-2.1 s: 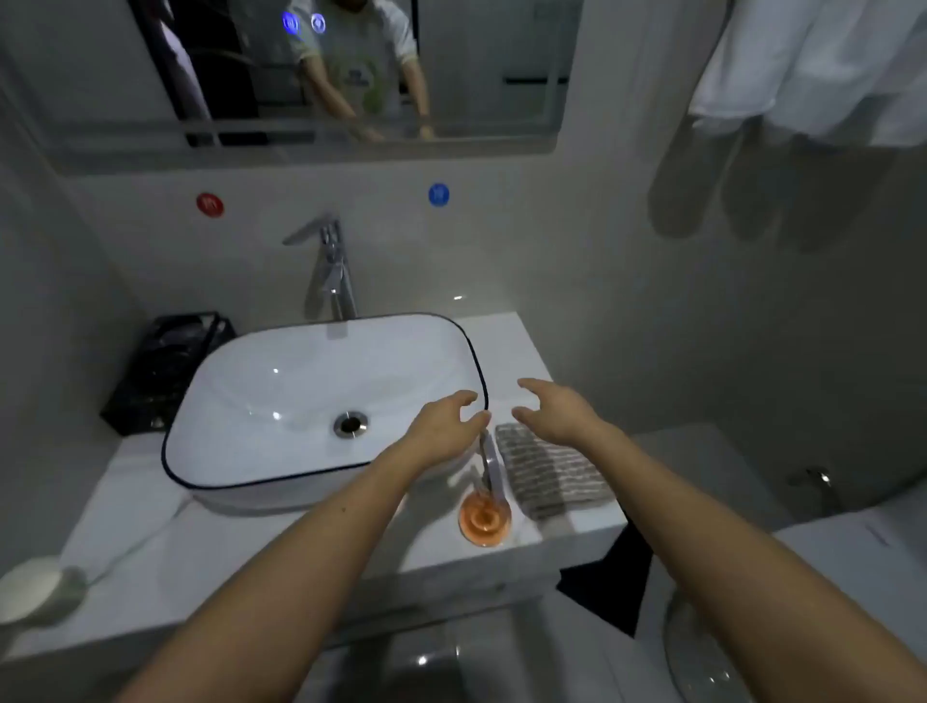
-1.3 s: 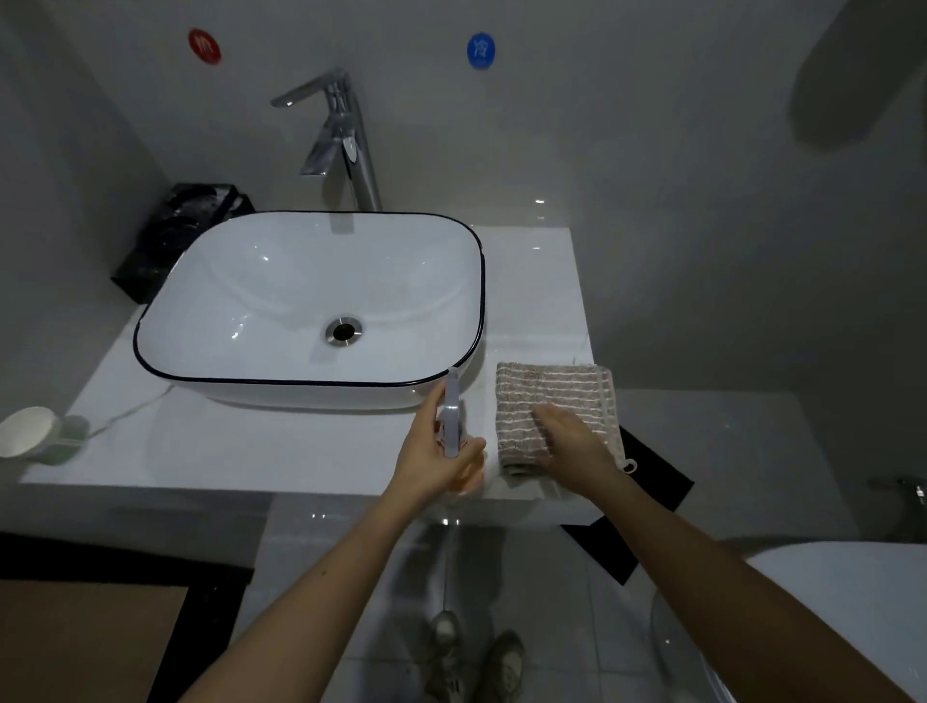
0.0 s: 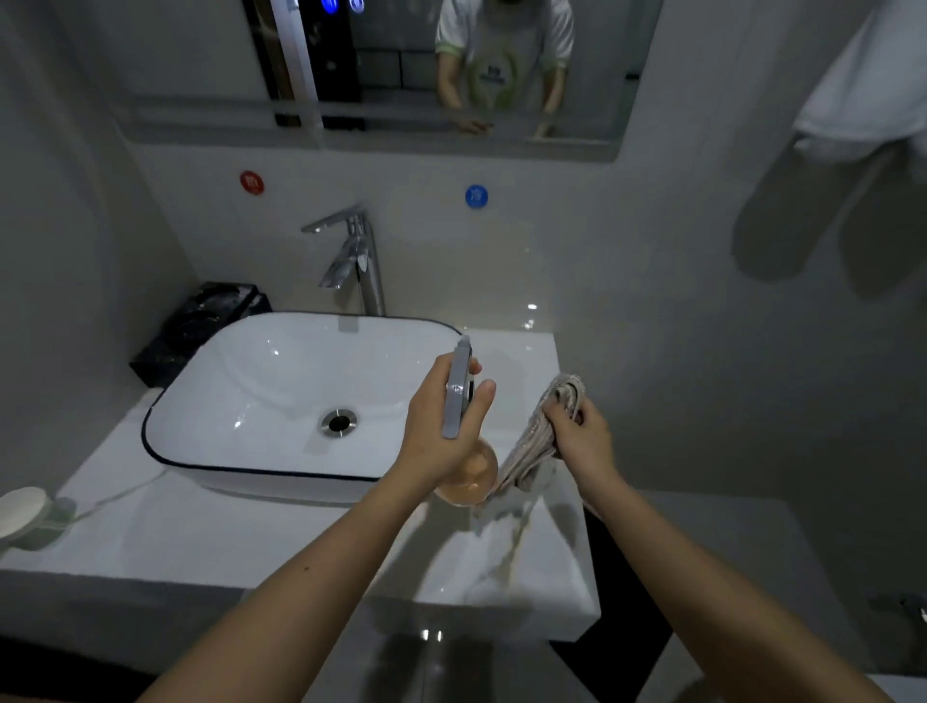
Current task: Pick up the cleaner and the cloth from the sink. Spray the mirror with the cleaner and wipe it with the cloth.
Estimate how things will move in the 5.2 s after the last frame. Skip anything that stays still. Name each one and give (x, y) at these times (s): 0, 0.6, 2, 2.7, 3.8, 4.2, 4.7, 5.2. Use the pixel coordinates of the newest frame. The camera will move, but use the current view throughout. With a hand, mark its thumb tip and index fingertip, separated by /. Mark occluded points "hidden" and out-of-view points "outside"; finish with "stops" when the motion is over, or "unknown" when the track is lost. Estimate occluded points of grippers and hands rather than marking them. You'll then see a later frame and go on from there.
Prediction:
orange spray bottle: (465, 452) (333, 267) (300, 13) (298, 24) (364, 87) (293, 70) (253, 13) (235, 8)
brown striped cloth: (539, 438) (471, 210) outside outside (515, 60) outside outside outside
left hand: (490, 380)/(481, 365) (350, 157)/(340, 161) outside outside outside outside outside outside
right hand: (544, 398)/(545, 398) (451, 170)/(450, 182) outside outside (471, 45)/(527, 3) outside outside outside

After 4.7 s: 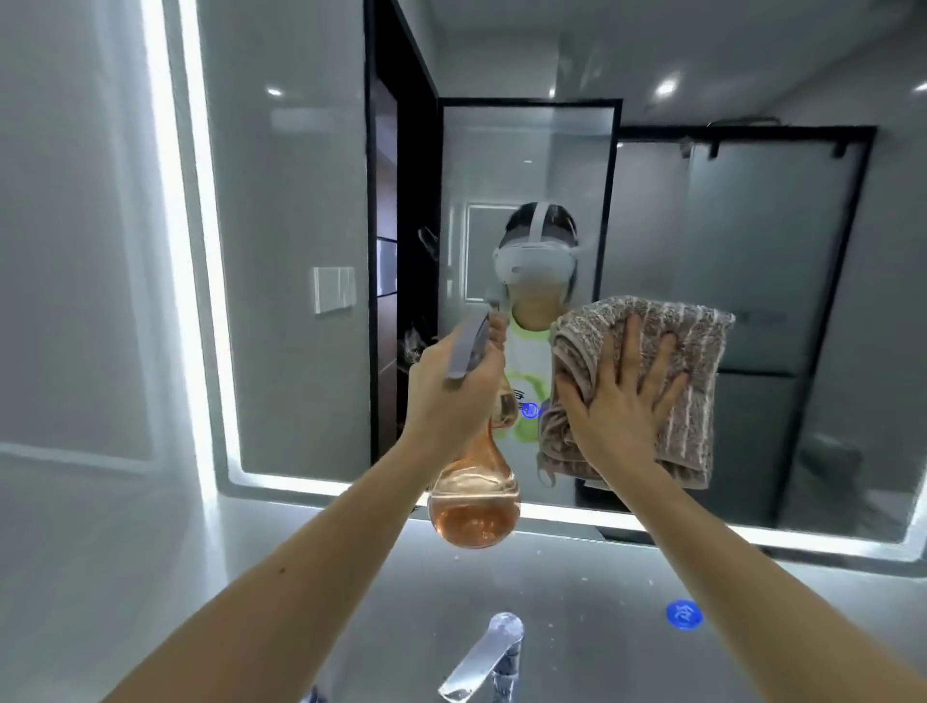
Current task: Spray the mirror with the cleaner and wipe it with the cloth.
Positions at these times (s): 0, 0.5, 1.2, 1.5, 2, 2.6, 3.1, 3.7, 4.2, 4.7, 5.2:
orange spray bottle: (472, 467) (447, 459) (426, 457) (355, 472) (271, 495) (338, 494) (205, 558) (294, 584) (478, 593) (611, 607) (608, 582)
brown striped cloth: (634, 391) (632, 390) (630, 392) (555, 315) (430, 356) (532, 394) (376, 428) (445, 443) (598, 470) (726, 501) (774, 500)
left hand: (490, 350)/(495, 373) (468, 350)/(459, 371) (453, 344)/(444, 362) (390, 349)/(385, 377) (292, 374)/(295, 392) (352, 380)/(347, 403) (239, 443)/(244, 448) (326, 474)/(323, 487) (502, 486)/(489, 505) (637, 492)/(631, 496) (629, 472)/(633, 480)
right hand: (560, 376)/(613, 322) (562, 376)/(612, 322) (554, 373)/(606, 324) (466, 315)/(495, 247) (353, 375)/(370, 313) (466, 411)/(478, 351) (311, 458)/(309, 404) (390, 475)/(378, 424) (542, 500)/(530, 448) (675, 529)/(671, 468) (713, 523)/(722, 448)

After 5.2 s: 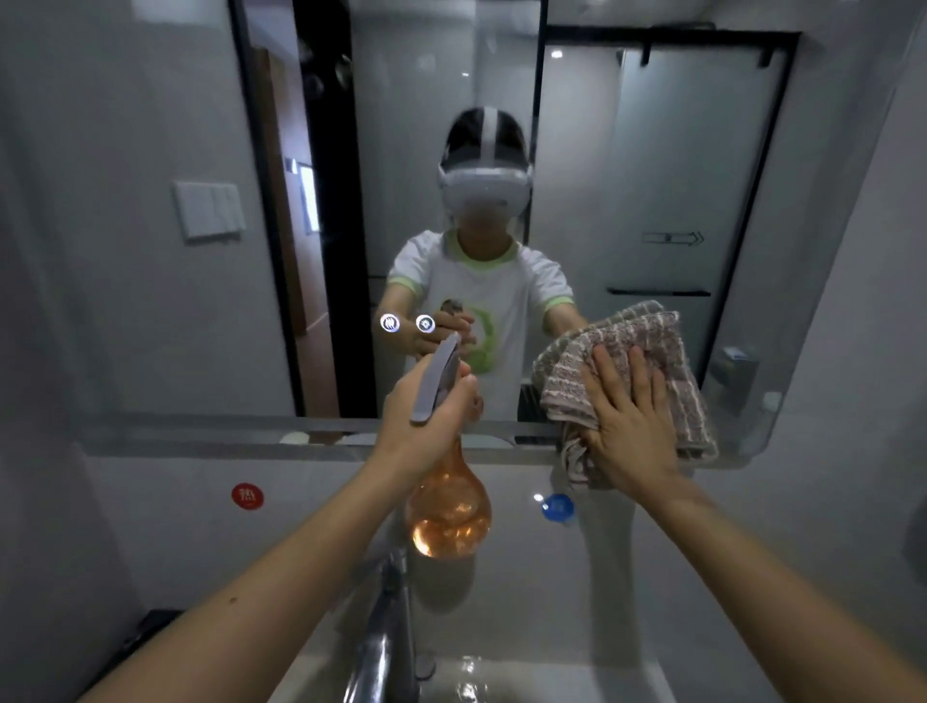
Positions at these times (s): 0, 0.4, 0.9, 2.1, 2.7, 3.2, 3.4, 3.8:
orange spray bottle: (448, 478) (272, 420) (227, 296) (241, 217) (127, 163) (48, 216) (151, 226) (349, 227)
brown striped cloth: (626, 393) (479, 291) (402, 251) (445, 257) (331, 74) (241, 113) (377, 83) (626, 116)
left hand: (474, 373)/(476, 380) (296, 294)/(299, 306) (230, 143)/(239, 175) (257, 16)/(283, 67) outside (44, 41)/(45, 56) (169, 71)/(155, 77) (373, 66)/(380, 87)
right hand: (576, 420)/(581, 348) (405, 296)/(431, 225) (334, 249)/(346, 174) (400, 267)/(397, 187) (231, 70)/outside (154, 134)/(145, 46) (308, 90)/outside (557, 91)/outside

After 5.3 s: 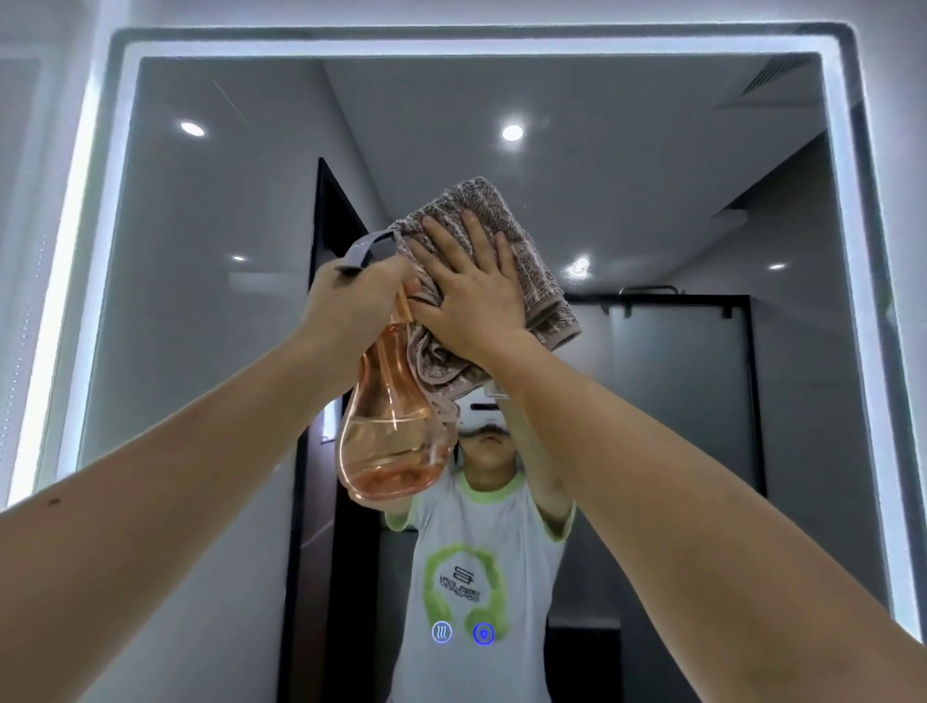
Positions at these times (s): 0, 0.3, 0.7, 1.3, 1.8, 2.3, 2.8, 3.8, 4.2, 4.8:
orange spray bottle: (388, 399) (418, 388) (500, 341) (533, 378) (460, 280) (468, 285) (521, 343) (299, 405) (313, 361) (403, 283)
brown striped cloth: (481, 283) (523, 275) (625, 227) (726, 333) (638, 194) (574, 174) (710, 265) (457, 314) (465, 286) (513, 168)
left hand: (419, 278)/(420, 276) (441, 276)/(443, 282) (518, 234)/(525, 237) (554, 268)/(563, 275) (482, 170)/(486, 180) (490, 171)/(494, 177) (539, 226)/(542, 231) (318, 281)/(318, 283) (328, 240)/(330, 239) (415, 176)/(419, 177)
right hand: (401, 285)/(409, 224) (452, 278)/(464, 211) (558, 214)/(580, 148) (655, 301)/(692, 245) (558, 164)/(596, 107) (513, 160)/(525, 102) (651, 234)/(696, 185) (376, 329)/(376, 265) (385, 297)/(384, 233) (441, 160)/(452, 102)

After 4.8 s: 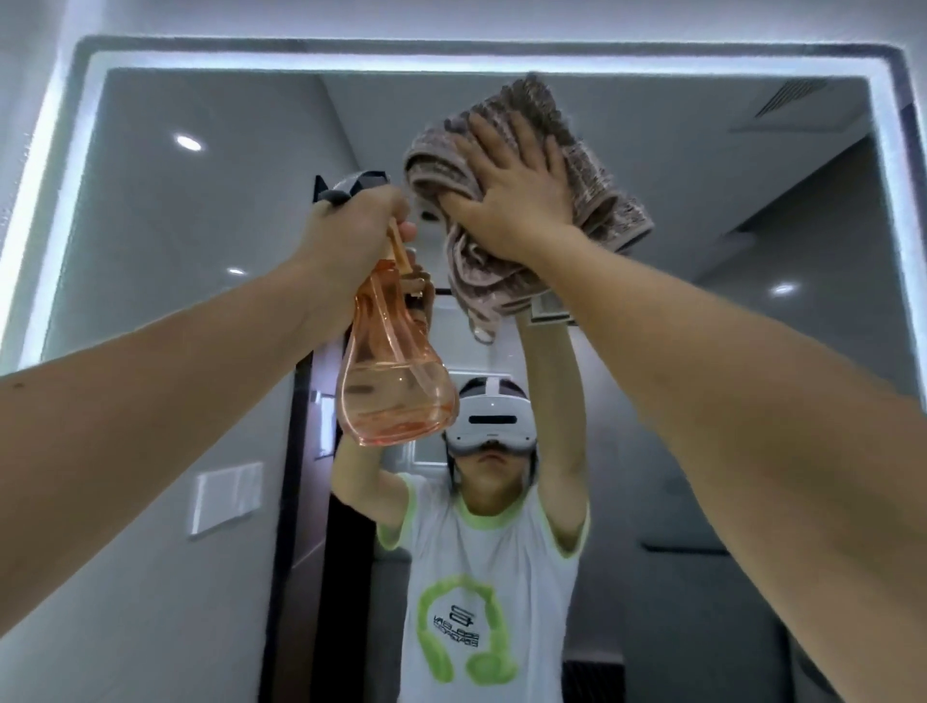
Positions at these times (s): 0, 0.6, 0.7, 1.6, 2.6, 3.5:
orange spray bottle: (391, 333) (518, 320) (534, 322) (551, 433) (398, 502) (517, 526)
brown striped cloth: (521, 199) (658, 201) (686, 206) (804, 315) (551, 342) (669, 362)
left hand: (408, 210)/(413, 211) (553, 209)/(553, 210) (571, 209)/(569, 211) (581, 305)/(588, 308) (425, 377)/(432, 385) (551, 407)/(551, 402)
right hand: (439, 189)/(454, 124) (589, 190)/(607, 125) (618, 195)/(637, 130) (724, 293)/(760, 233) (475, 335)/(490, 262) (592, 366)/(615, 292)

